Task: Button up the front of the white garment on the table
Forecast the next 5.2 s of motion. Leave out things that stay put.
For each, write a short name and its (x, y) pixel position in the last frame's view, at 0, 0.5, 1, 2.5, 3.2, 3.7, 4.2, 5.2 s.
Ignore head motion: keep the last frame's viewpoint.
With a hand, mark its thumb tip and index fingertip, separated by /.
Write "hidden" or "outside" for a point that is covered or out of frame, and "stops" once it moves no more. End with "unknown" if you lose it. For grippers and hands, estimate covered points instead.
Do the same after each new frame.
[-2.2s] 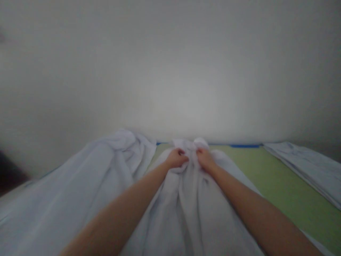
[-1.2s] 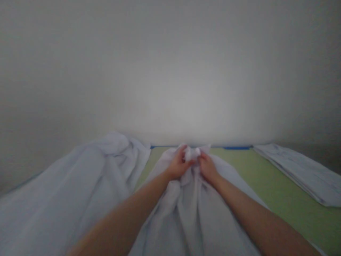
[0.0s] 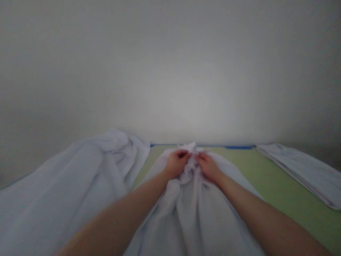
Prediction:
left hand: (191, 155)/(191, 156) (192, 155)/(191, 155) (196, 158)/(195, 159) (198, 157)/(198, 158) (197, 158)/(199, 158) (199, 158)/(200, 159) (198, 158)/(198, 159) (199, 158)/(202, 159)
right hand: (196, 157)/(192, 160) (196, 160)/(195, 161) (201, 155)/(199, 158) (201, 156)/(201, 161) (200, 161)/(201, 163) (201, 160)/(200, 161) (203, 163)/(199, 160) (204, 157)/(203, 159)

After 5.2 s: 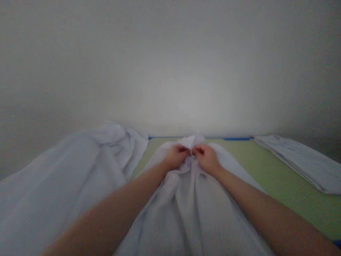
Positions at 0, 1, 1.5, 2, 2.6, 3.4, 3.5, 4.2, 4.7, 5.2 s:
white button-up garment: (191, 198) (192, 200) (192, 199) (191, 200) (192, 202) (190, 204) (190, 205) (188, 206) (186, 208) (185, 208)
left hand: (189, 152)/(192, 153) (190, 150)/(190, 155) (189, 152)/(189, 153) (189, 152)/(189, 152) (190, 156)/(191, 156) (188, 155)/(189, 158) (189, 157)/(190, 158) (187, 156)/(187, 158) (185, 154)/(183, 157) (186, 162)/(184, 160)
right hand: (194, 151)/(193, 153) (193, 154)/(193, 153) (193, 154)/(192, 154) (191, 156)/(191, 153) (195, 153)/(194, 155) (192, 155)/(189, 153) (192, 156)/(189, 155) (190, 156)/(189, 157) (185, 161)/(188, 157) (195, 148)/(193, 151)

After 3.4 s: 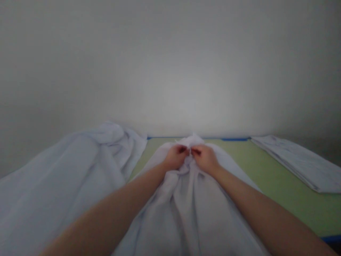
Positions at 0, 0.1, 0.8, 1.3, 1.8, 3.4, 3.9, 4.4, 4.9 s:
white button-up garment: (190, 198) (189, 199) (188, 200) (186, 202) (185, 202) (181, 205) stops
left hand: (189, 152)/(189, 154) (189, 153)/(190, 154) (187, 153)/(187, 154) (185, 150)/(184, 153) (186, 158)/(184, 156) (180, 159)/(182, 153) (180, 163)/(178, 162) stops
right hand: (193, 152)/(189, 150) (192, 153)/(190, 151) (190, 153)/(190, 154) (186, 157)/(188, 153) (196, 145)/(194, 148) (185, 157)/(183, 160) (182, 163)/(184, 164) stops

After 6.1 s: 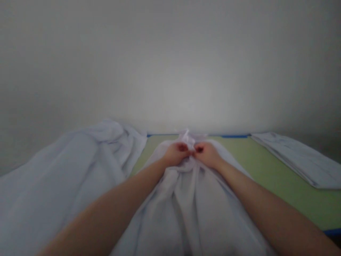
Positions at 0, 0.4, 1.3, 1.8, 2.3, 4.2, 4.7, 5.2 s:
white button-up garment: (190, 196) (192, 196) (193, 195) (194, 195) (194, 195) (196, 194) (197, 197) (195, 191)
left hand: (192, 154)/(188, 153) (191, 150)/(188, 151) (192, 155)/(188, 151) (190, 153)/(188, 148) (191, 153)/(189, 152) (185, 170)/(182, 167) (186, 159)/(184, 159) (192, 153)/(192, 156)
right hand: (193, 154)/(195, 156) (195, 152)/(191, 154) (193, 154)/(190, 151) (193, 154)/(191, 153) (195, 154)/(194, 155) (197, 157)/(195, 155) (216, 162)/(222, 164) (193, 152)/(194, 156)

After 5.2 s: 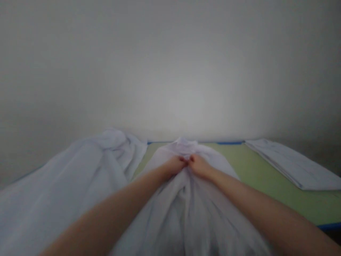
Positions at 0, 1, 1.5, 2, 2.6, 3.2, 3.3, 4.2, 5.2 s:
left hand: (188, 162)/(187, 166) (186, 159)/(185, 163) (186, 160)/(185, 164) (185, 161)/(185, 163) (187, 159)/(186, 164) (188, 158)/(186, 162) (189, 159)/(185, 164) (185, 174)/(181, 173) (184, 178)/(183, 180)
right hand: (188, 161)/(189, 165) (188, 160)/(189, 163) (190, 160)/(185, 159) (188, 162)/(187, 160) (187, 160)/(189, 162) (190, 159)/(190, 160) (190, 158)/(190, 159) (216, 180)/(218, 180) (185, 177)/(187, 183)

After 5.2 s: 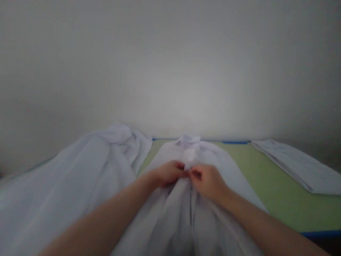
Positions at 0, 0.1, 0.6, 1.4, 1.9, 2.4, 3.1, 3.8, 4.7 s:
left hand: (190, 177)/(188, 178) (190, 177)/(188, 178) (190, 165)/(191, 168) (192, 169)/(193, 172) (191, 171)/(192, 173) (190, 168)/(192, 171) (188, 165)/(191, 165) (186, 174)/(185, 174) (185, 180)/(185, 182)
right hand: (191, 175)/(193, 182) (192, 176)/(194, 181) (194, 166)/(194, 169) (197, 171)/(191, 171) (194, 173)/(195, 174) (192, 170)/(193, 171) (193, 171)/(192, 170) (199, 167)/(203, 174) (190, 171)/(195, 177)

